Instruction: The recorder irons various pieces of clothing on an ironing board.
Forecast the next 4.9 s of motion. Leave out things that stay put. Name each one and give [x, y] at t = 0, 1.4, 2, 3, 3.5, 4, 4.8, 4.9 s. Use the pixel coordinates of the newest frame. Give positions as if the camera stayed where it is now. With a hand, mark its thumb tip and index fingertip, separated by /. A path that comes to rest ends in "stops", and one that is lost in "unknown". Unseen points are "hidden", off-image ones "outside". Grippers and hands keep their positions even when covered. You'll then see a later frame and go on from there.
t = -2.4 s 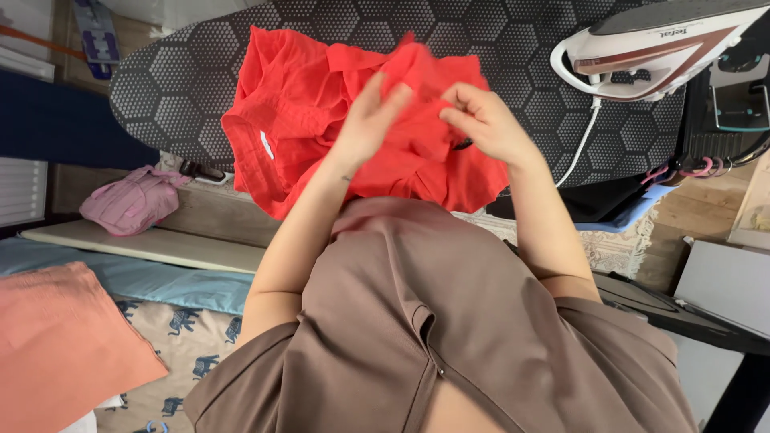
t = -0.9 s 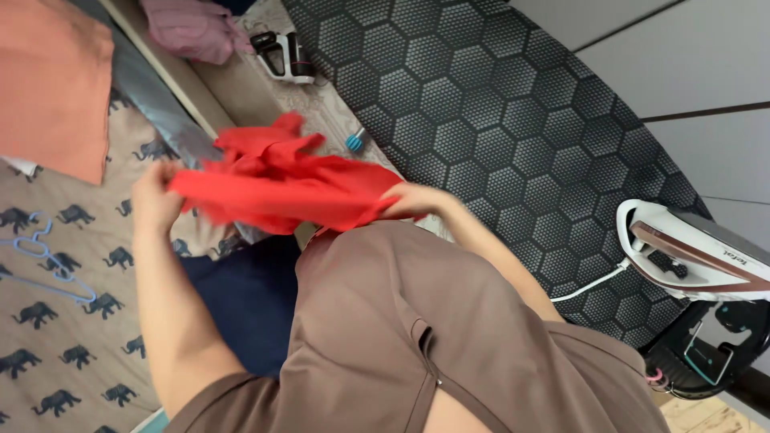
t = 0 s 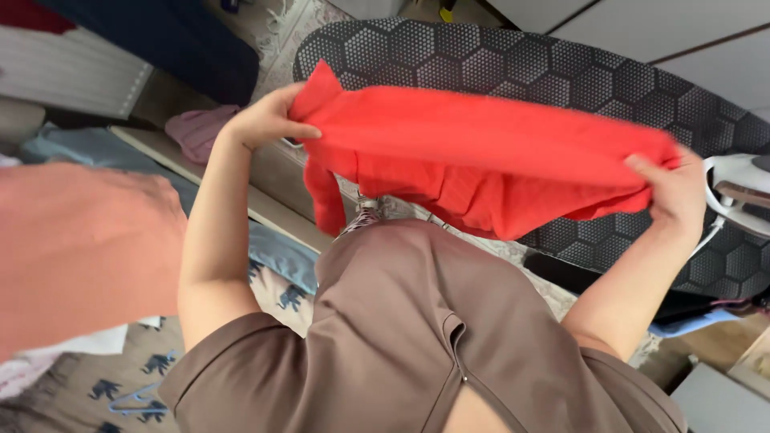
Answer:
red striped shirt: [481, 150] [470, 46] [489, 46] [568, 134] [569, 148] [555, 140] [510, 118] [510, 118]
white and copper steam iron: [740, 192] [740, 192] [740, 192] [740, 192] [740, 192] [740, 192] [740, 192] outside
left hand: [315, 130]/[324, 106] outside [425, 133]/[428, 128] [543, 224]/[539, 221] [568, 236]/[558, 234] [584, 246]/[570, 245] [582, 210]/[597, 174] [566, 207]/[574, 176]
right hand: [644, 151]/[647, 137] [618, 99]/[621, 100] [591, 142]/[596, 155] [644, 101]/[646, 103] [634, 89]/[640, 91] [618, 100]/[626, 103] outside outside

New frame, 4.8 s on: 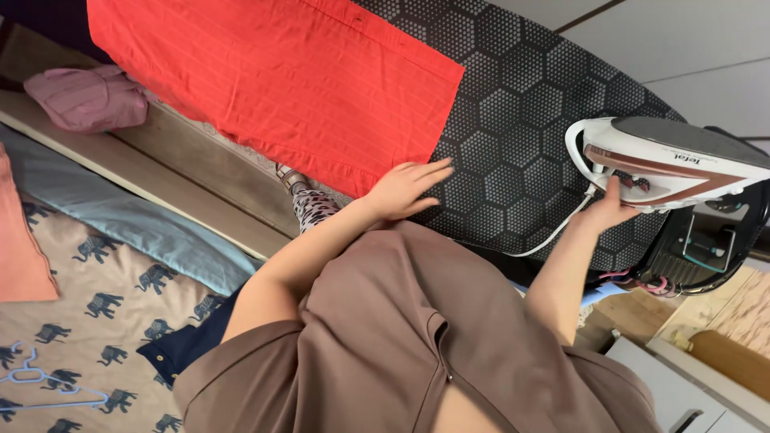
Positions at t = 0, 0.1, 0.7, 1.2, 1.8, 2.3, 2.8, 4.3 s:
white and copper steam iron: [668, 166] [676, 161] [396, 148] [325, 78] [345, 139] [423, 161] [344, 123] [428, 101]
left hand: [436, 205]/[450, 169] [419, 200]/[428, 168] [345, 201]/[341, 188] [306, 200]/[297, 190] [254, 95]/[249, 81] [317, 131]/[328, 88] [303, 110]/[310, 70] [302, 52]/[306, 14]
right hand: [615, 181]/[651, 186] [623, 180]/[655, 176] [427, 139]/[418, 114] [340, 66]/[344, 51] [382, 159]/[378, 143] [452, 192]/[461, 191] [376, 172]/[387, 156] [441, 148]/[452, 133]

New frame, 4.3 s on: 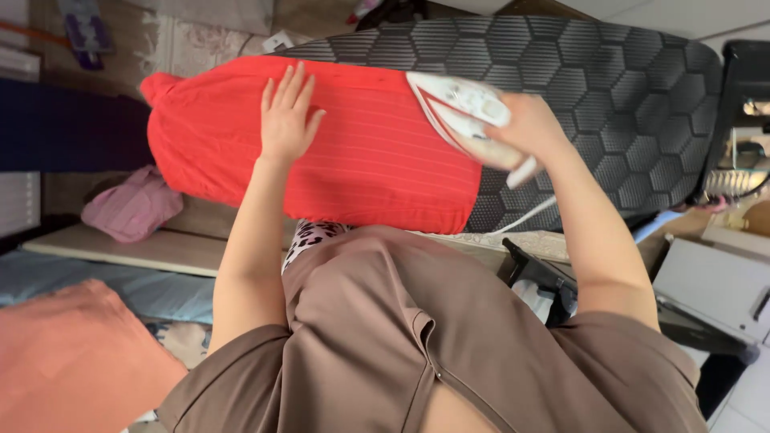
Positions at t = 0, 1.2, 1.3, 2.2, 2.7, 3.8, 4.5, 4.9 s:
red striped shirt: [322, 142] [311, 149] [309, 148] [318, 134] [331, 132] [335, 121] [350, 134] [348, 138]
white and copper steam iron: [469, 118] [382, 143] [382, 162] [325, 152] [275, 120] [273, 166] [358, 192] [441, 201]
left hand: [322, 113]/[311, 79] [277, 70]/[270, 68] [274, 69]/[267, 66] [186, 91]/[171, 79] [197, 167]/[204, 174] [185, 178]/[194, 180] [211, 167]/[213, 175] [293, 149]/[289, 126]
right hand: [488, 132]/[493, 111] [398, 162]/[402, 138] [398, 183]/[402, 160] [340, 169]/[344, 151] [290, 128]/[293, 110] [294, 175]/[290, 160] [373, 217]/[375, 205] [446, 215]/[460, 209]

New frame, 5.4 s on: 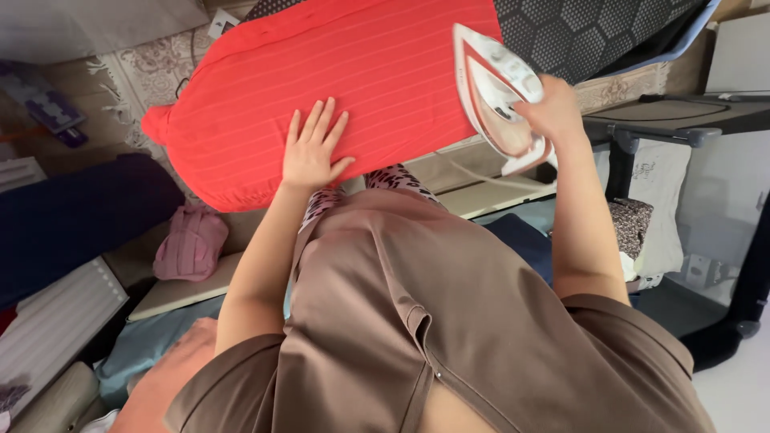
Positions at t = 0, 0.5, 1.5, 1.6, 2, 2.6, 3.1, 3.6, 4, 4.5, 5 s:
red striped shirt: [331, 96] [331, 96] [331, 96] [331, 96] [331, 96] [331, 96] [359, 48] [346, 35] [381, 47] [290, 127] [290, 127]
white and copper steam iron: [499, 96] [474, 51] [559, 64] [552, 45] [585, 4] outside outside outside stops
left hand: [354, 159]/[344, 111] [340, 160]/[314, 110] [323, 140]/[288, 97] [323, 140]/[287, 96] [326, 130]/[283, 96] [321, 99]/[275, 78] [242, 136]/[237, 139] [257, 158]/[267, 163] [214, 120]/[180, 123] [198, 76]/[166, 75] [148, 118]/[163, 120]
right hand: [517, 104]/[525, 91] [480, 80]/[473, 56] [545, 88]/[560, 76] [535, 68]/[549, 56] [573, 29]/[582, 21] outside outside outside outside [403, 54]/[412, 11] [309, 137]/[302, 117]

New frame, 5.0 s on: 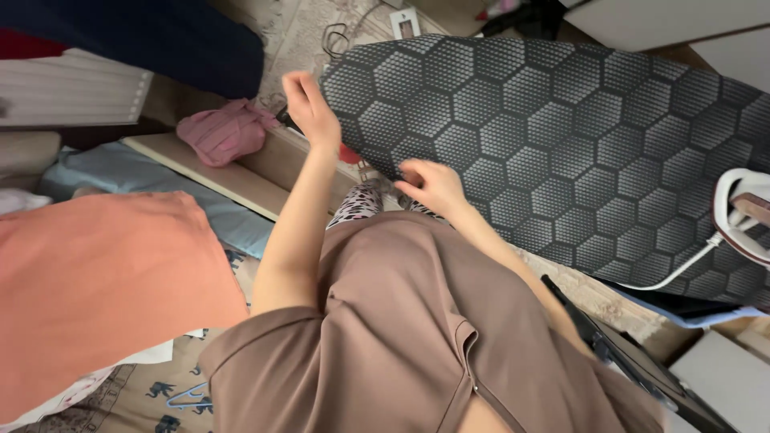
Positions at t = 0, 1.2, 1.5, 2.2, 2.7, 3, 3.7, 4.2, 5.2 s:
red striped shirt: [349, 154] [365, 154] [315, 140] [476, 131] [508, 101] [512, 105] [516, 103] [506, 94] [512, 100]
left hand: [304, 73]/[308, 80] [353, 127]/[346, 123] [259, 82]/[247, 81] [334, 24]/[338, 23] outside outside [490, 96]/[501, 50] [582, 223]/[577, 205] [618, 221]/[608, 218]
right hand: [398, 186]/[404, 168] [428, 186]/[421, 175] [446, 212]/[436, 195] [626, 146]/[620, 145] [672, 112]/[671, 115] [671, 124]/[670, 135] [677, 136]/[685, 147] [645, 156]/[643, 158] [682, 68]/[688, 71]

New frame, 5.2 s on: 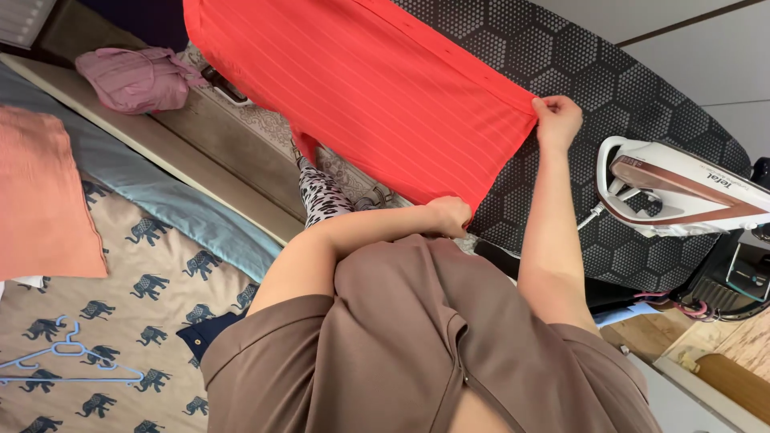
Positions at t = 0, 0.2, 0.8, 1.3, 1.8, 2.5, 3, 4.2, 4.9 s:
red striped shirt: [367, 90] [365, 81] [346, 71] [359, 83] [365, 88] [343, 85] [352, 83] [370, 68] [370, 62]
white and copper steam iron: [683, 189] [683, 189] [683, 189] [635, 131] [285, 26] outside outside outside [221, 21]
left hand: [460, 235]/[454, 232] [472, 222]/[458, 215] [456, 175]/[475, 147] outside outside outside outside [230, 59]/[241, 69] [221, 73]/[238, 89]
right hand: [536, 99]/[541, 104] [531, 104]/[546, 95] [623, 186]/[618, 188] [640, 194]/[679, 185] [433, 157]/[445, 135] [341, 69]/[357, 54] [341, 74]/[360, 58] [312, 45]/[321, 25] [310, 71]/[316, 59]

